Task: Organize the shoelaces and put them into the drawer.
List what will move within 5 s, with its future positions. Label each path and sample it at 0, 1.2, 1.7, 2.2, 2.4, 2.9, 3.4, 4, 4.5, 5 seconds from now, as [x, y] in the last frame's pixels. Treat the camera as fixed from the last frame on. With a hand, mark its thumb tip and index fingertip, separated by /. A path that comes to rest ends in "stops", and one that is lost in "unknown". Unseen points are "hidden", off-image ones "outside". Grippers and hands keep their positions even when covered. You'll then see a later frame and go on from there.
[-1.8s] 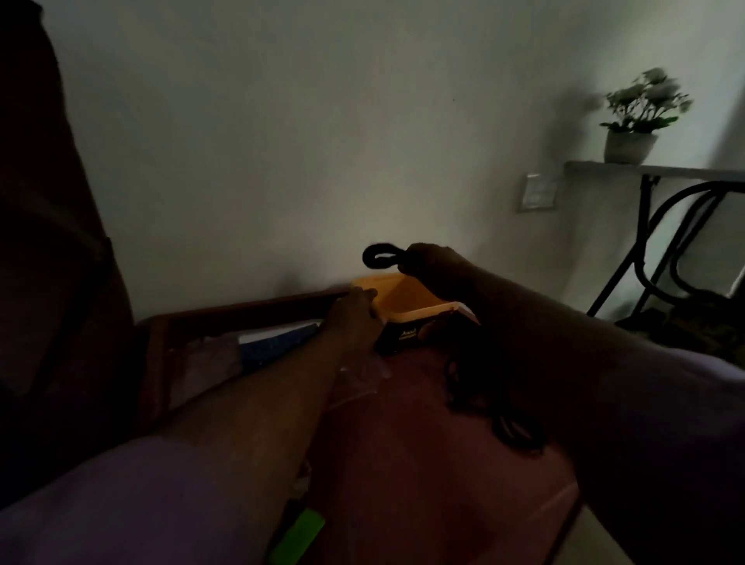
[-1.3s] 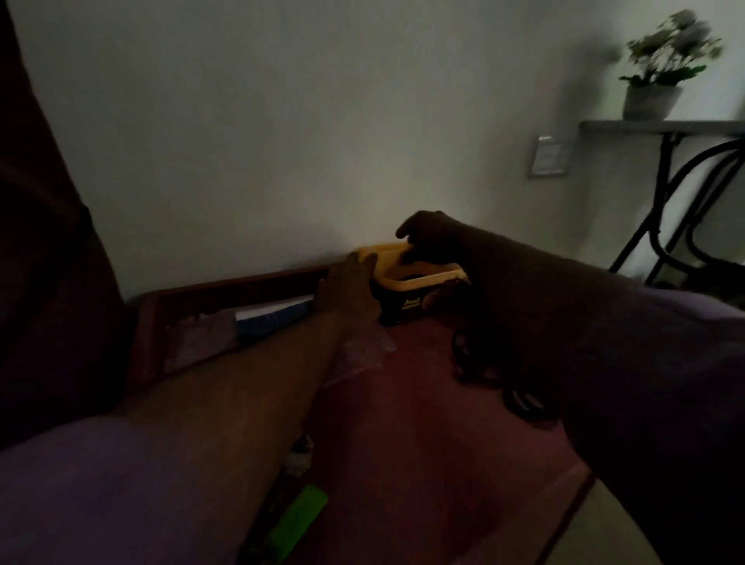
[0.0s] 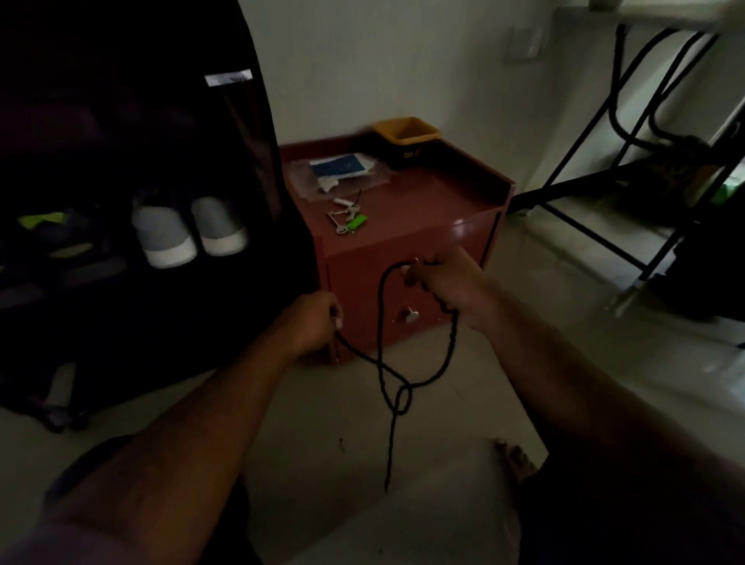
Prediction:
black shoelace: [402, 382] [389, 288] [393, 268] [387, 280] [389, 262] [389, 264] [400, 288] [404, 277] [402, 236] [390, 242]
left hand: [335, 324]/[339, 324] [389, 275]/[394, 274] [385, 257]/[389, 254] [336, 215]/[338, 200] [261, 233]/[263, 222] [273, 276]/[266, 283] [407, 278]/[405, 266] [406, 293]/[409, 302] [364, 235]/[367, 231] [395, 210]/[397, 201]
right hand: [408, 269]/[415, 282] [400, 254]/[393, 248] [399, 262]/[394, 253] [366, 282]/[369, 285] [381, 267]/[392, 277] [420, 252]/[419, 246] [400, 256]/[389, 239] [429, 226]/[419, 207] [462, 234]/[466, 220] [363, 258]/[363, 223]

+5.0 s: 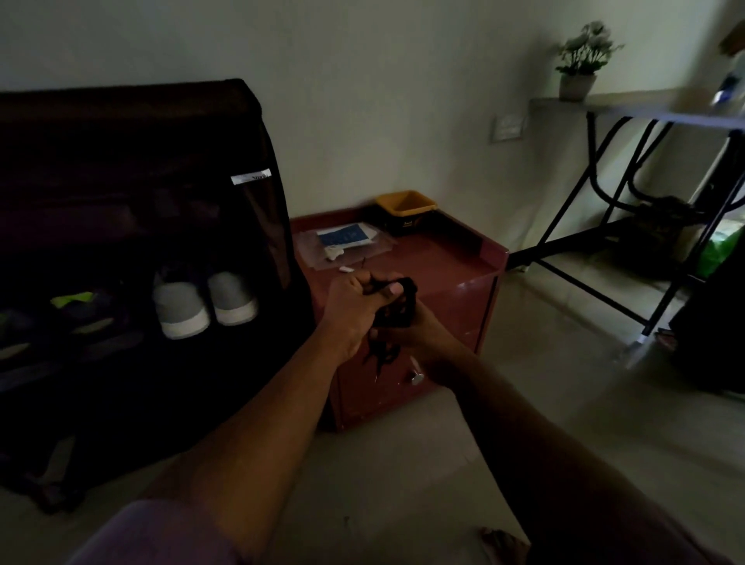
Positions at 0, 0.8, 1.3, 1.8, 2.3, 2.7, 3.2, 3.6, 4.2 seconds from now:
black shoelace: [393, 315] [417, 225] [436, 188] [437, 218] [440, 249] [445, 244] stops
yellow-rimmed plastic tub: [406, 211] [406, 211] [412, 215] [448, 247] [438, 252] [443, 248] stops
red drawer with metal knob: [425, 323] [425, 323] [425, 323] [425, 323] [425, 323] [425, 323] [412, 327] [458, 379] [539, 474]
left hand: [397, 288]/[399, 278] [386, 224]/[388, 215] [406, 218]/[410, 224] [422, 221]/[424, 219] [409, 235]/[408, 218] [397, 321]/[398, 292] [396, 326]/[397, 291] [410, 362]/[408, 361] [481, 467]/[475, 460]
right hand: [369, 333]/[368, 299] [417, 232]/[413, 236] [435, 199]/[437, 204] [446, 222]/[445, 225] [438, 239]/[431, 227] [424, 264]/[420, 271] [420, 333]/[417, 324] [449, 355]/[456, 357] [502, 430]/[501, 420]

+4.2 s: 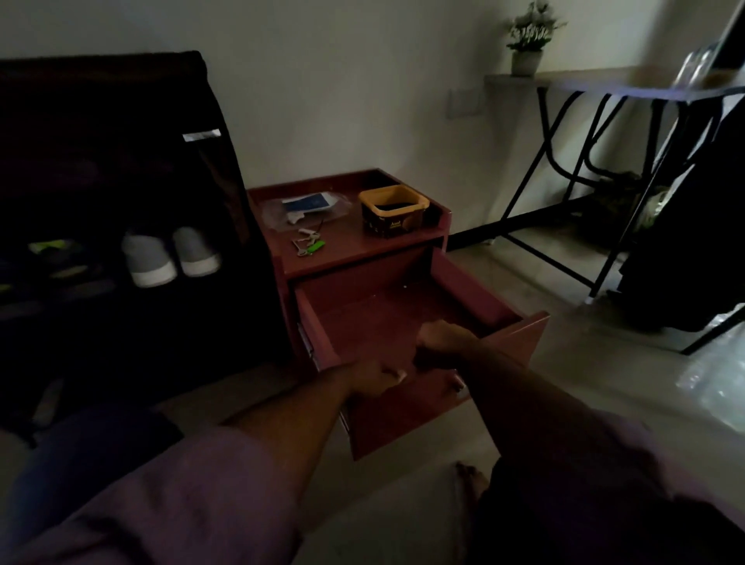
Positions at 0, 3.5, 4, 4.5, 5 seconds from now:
keys with green tag: [311, 248] [320, 251] [379, 347] [371, 395] [371, 395]
keys with white tag: [309, 234] hidden [401, 322] [414, 374] [414, 374]
left hand: [399, 375]/[399, 374] [320, 251]/[318, 245] [372, 346]/[366, 341] [368, 334]/[367, 331] [303, 223]/[305, 214]

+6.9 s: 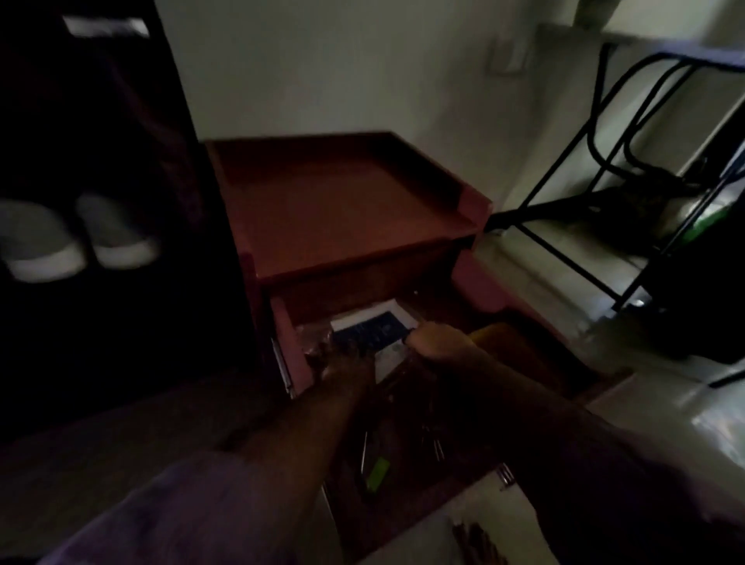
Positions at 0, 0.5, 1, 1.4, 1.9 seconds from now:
red drawer with metal knob: [489, 468] [489, 468] [450, 410] [368, 285] [369, 239]
clear plastic bag with blue and white card: hidden [375, 352] [349, 319] hidden hidden

